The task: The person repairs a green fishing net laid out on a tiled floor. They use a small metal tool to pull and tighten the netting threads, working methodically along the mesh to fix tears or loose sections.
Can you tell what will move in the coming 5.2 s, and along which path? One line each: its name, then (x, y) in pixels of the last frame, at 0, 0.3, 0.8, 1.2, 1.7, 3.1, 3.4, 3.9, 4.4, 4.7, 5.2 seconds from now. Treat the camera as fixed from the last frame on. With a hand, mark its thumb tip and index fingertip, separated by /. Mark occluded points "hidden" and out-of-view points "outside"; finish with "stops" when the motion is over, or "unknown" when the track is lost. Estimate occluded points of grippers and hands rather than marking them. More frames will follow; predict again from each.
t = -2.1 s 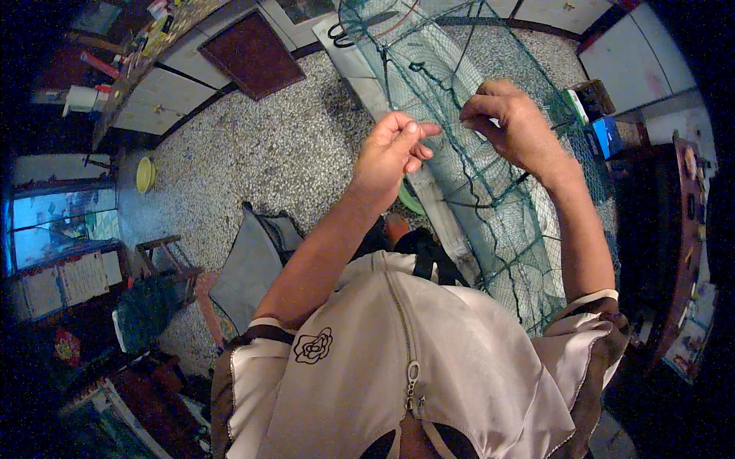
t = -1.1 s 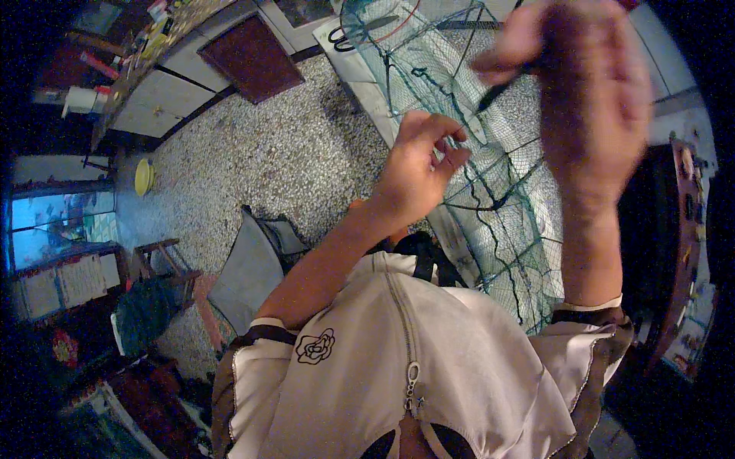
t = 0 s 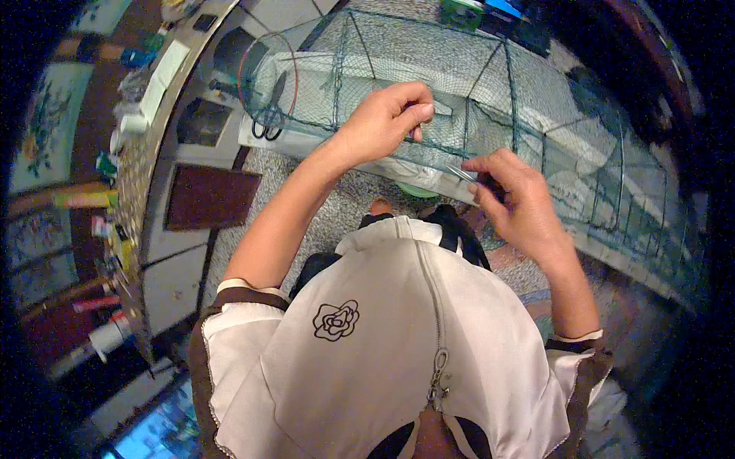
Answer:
metal netting needle with dark green twine: (473, 178) (461, 185) (443, 132) (437, 143) (429, 158) (462, 77) (475, 82) (477, 83) stops
small silver metal sinker: hidden hidden hidden hidden hidden hidden hidden hidden (417, 172) (422, 123) hidden
left hand: (433, 112)/(427, 120) (439, 123)/(432, 130) (435, 106)/(432, 107) (434, 168)/(438, 147) (411, 161)/(412, 154) (549, 232)/(553, 212) (539, 226)/(543, 216) (542, 228)/(546, 216) (410, 183)/(416, 172) (416, 127)/(420, 119) (429, 135)/(431, 129)
right hand: (479, 186)/(474, 170) (452, 179)/(460, 173) (439, 131)/(447, 126) (359, 174)/(363, 160) (423, 161)/(431, 168) (446, 93)/(461, 88) (456, 91)/(480, 94) (456, 88)/(485, 92) (452, 94)/(481, 104) stops

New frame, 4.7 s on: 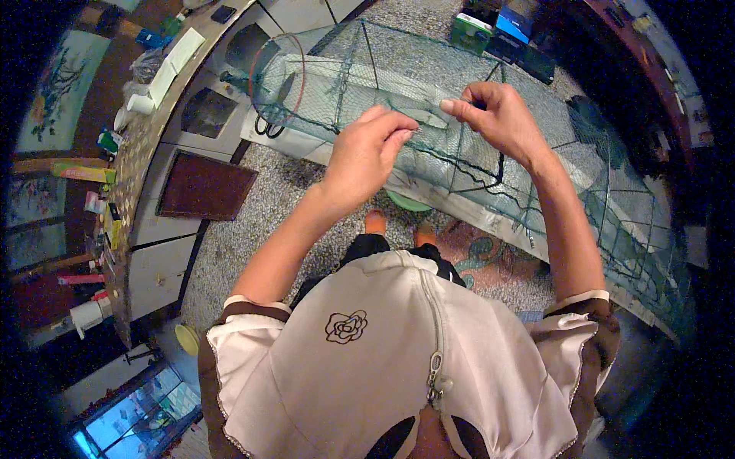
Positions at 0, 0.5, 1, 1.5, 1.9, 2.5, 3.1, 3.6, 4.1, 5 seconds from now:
metal netting needle with dark green twine: (473, 106) (473, 104) (467, 112) (511, 149) (553, 112) (486, 80) (316, 16) (535, 115) (448, 199) (423, 166)
small silver metal sinker: (413, 131) hidden hidden hidden hidden hidden hidden hidden (426, 153) (428, 150)
left hand: (408, 134)/(413, 127) (421, 144)/(423, 138) (423, 151)/(423, 144) (422, 155)/(425, 149) (424, 157)/(424, 151) (424, 155)/(426, 148) (419, 161)/(421, 149) (423, 156)/(424, 151) (425, 146)/(423, 147) (424, 145)/(423, 146)
right hand: (446, 107)/(474, 119) (444, 105)/(474, 115) (441, 111)/(468, 120) (513, 102)/(486, 103) (574, 74)/(540, 63) outside (285, 34)/(255, 96) (553, 67)/(532, 51) (437, 189)/(443, 188) (430, 157)/(438, 160)

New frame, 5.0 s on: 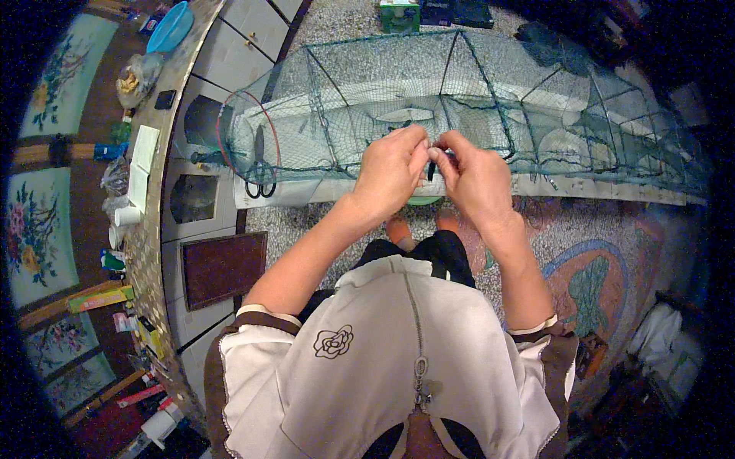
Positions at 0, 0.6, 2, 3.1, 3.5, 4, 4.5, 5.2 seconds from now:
metal netting needle with dark green twine: (433, 164) (496, 113) (379, 282) (423, 117) (427, 132) (421, 165) (420, 118) hidden
left hand: (425, 142)/(423, 144) (432, 150)/(434, 143) (416, 167)/(416, 168) (380, 190)/(391, 189) (386, 191)/(396, 190) (398, 198)/(404, 198) (416, 152)/(414, 148) (417, 151)/(402, 135)
right hand: (436, 153)/(445, 151) (515, 78)/(514, 76) (432, 254)/(422, 254) (437, 122)/(430, 123) (434, 136)/(426, 133) (430, 173)/(419, 171) (397, 78)/(378, 85) unknown

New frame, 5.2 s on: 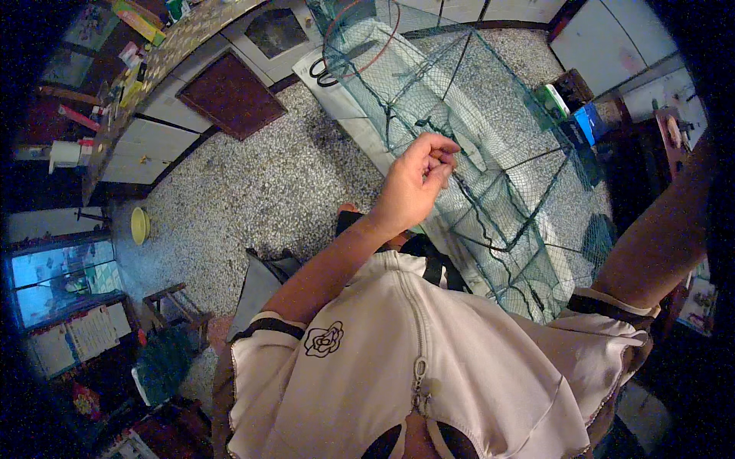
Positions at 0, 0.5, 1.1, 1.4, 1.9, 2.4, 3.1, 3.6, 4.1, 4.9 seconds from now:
metal netting needle with dark green twine: hidden hidden (476, 152) (466, 159) (438, 170) (468, 112) (556, 86) hidden hidden (465, 156)
left hand: (449, 170)/(455, 149) (420, 156)/(429, 156) (408, 163)/(414, 169) (412, 168)/(418, 174) (419, 176)/(420, 168) (442, 168)/(445, 158) (440, 164)/(445, 154) (438, 167)/(441, 152) (428, 157)/(432, 151) (413, 167)/(418, 170)

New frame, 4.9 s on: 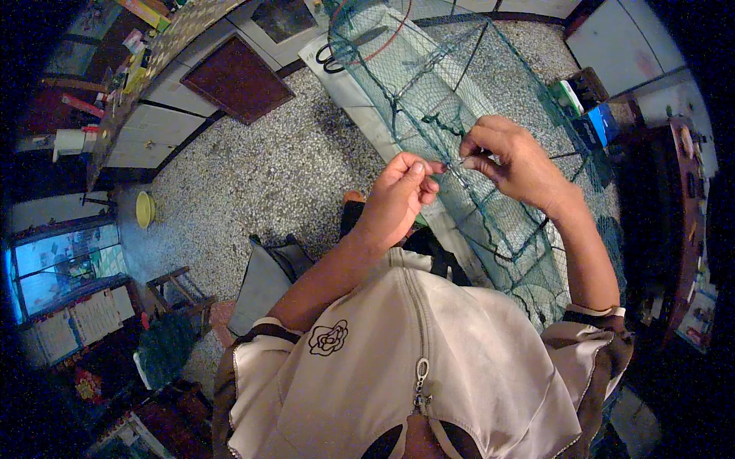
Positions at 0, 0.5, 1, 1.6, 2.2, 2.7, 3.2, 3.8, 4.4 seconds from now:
metal netting needle with dark green twine: (474, 156) (433, 172) (491, 112) (597, 96) (508, 134) (472, 151) (437, 163) (453, 177) (508, 109)
left hand: (418, 164)/(424, 167) (427, 167)/(427, 163) (446, 165)/(452, 159) (445, 164)/(446, 151) (393, 136)/(402, 136) (416, 159)/(420, 162) (420, 165)/(422, 161) (441, 175)/(436, 152) (405, 138)/(415, 141)
right hand: (477, 162)/(474, 154) (437, 167)/(433, 157) (513, 61)/(491, 59) unknown

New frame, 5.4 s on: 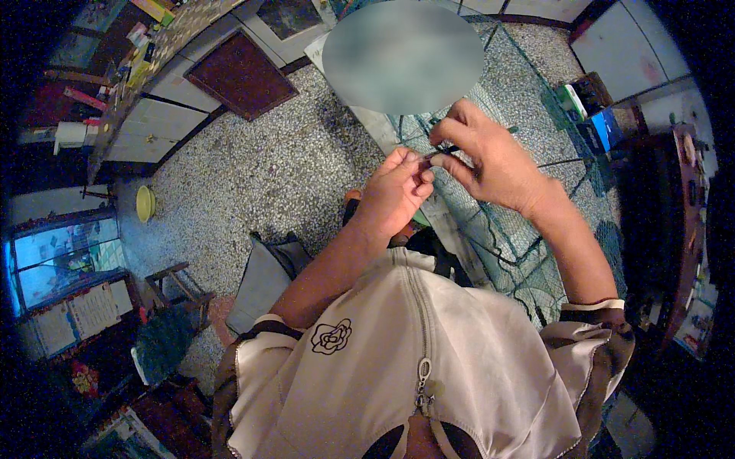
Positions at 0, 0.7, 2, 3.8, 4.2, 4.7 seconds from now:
metal netting needle with dark green twine: (442, 151) (470, 143) (475, 134) hidden (482, 121) (478, 115)
left hand: (412, 155)/(414, 157) (456, 172)/(453, 162) (402, 138)/(407, 142) (402, 123)/(413, 132) (388, 124)/(395, 129) (395, 129)/(402, 136)
right hand: (447, 161)/(446, 146) (469, 143)/(461, 122) (482, 136)/(475, 132) unknown

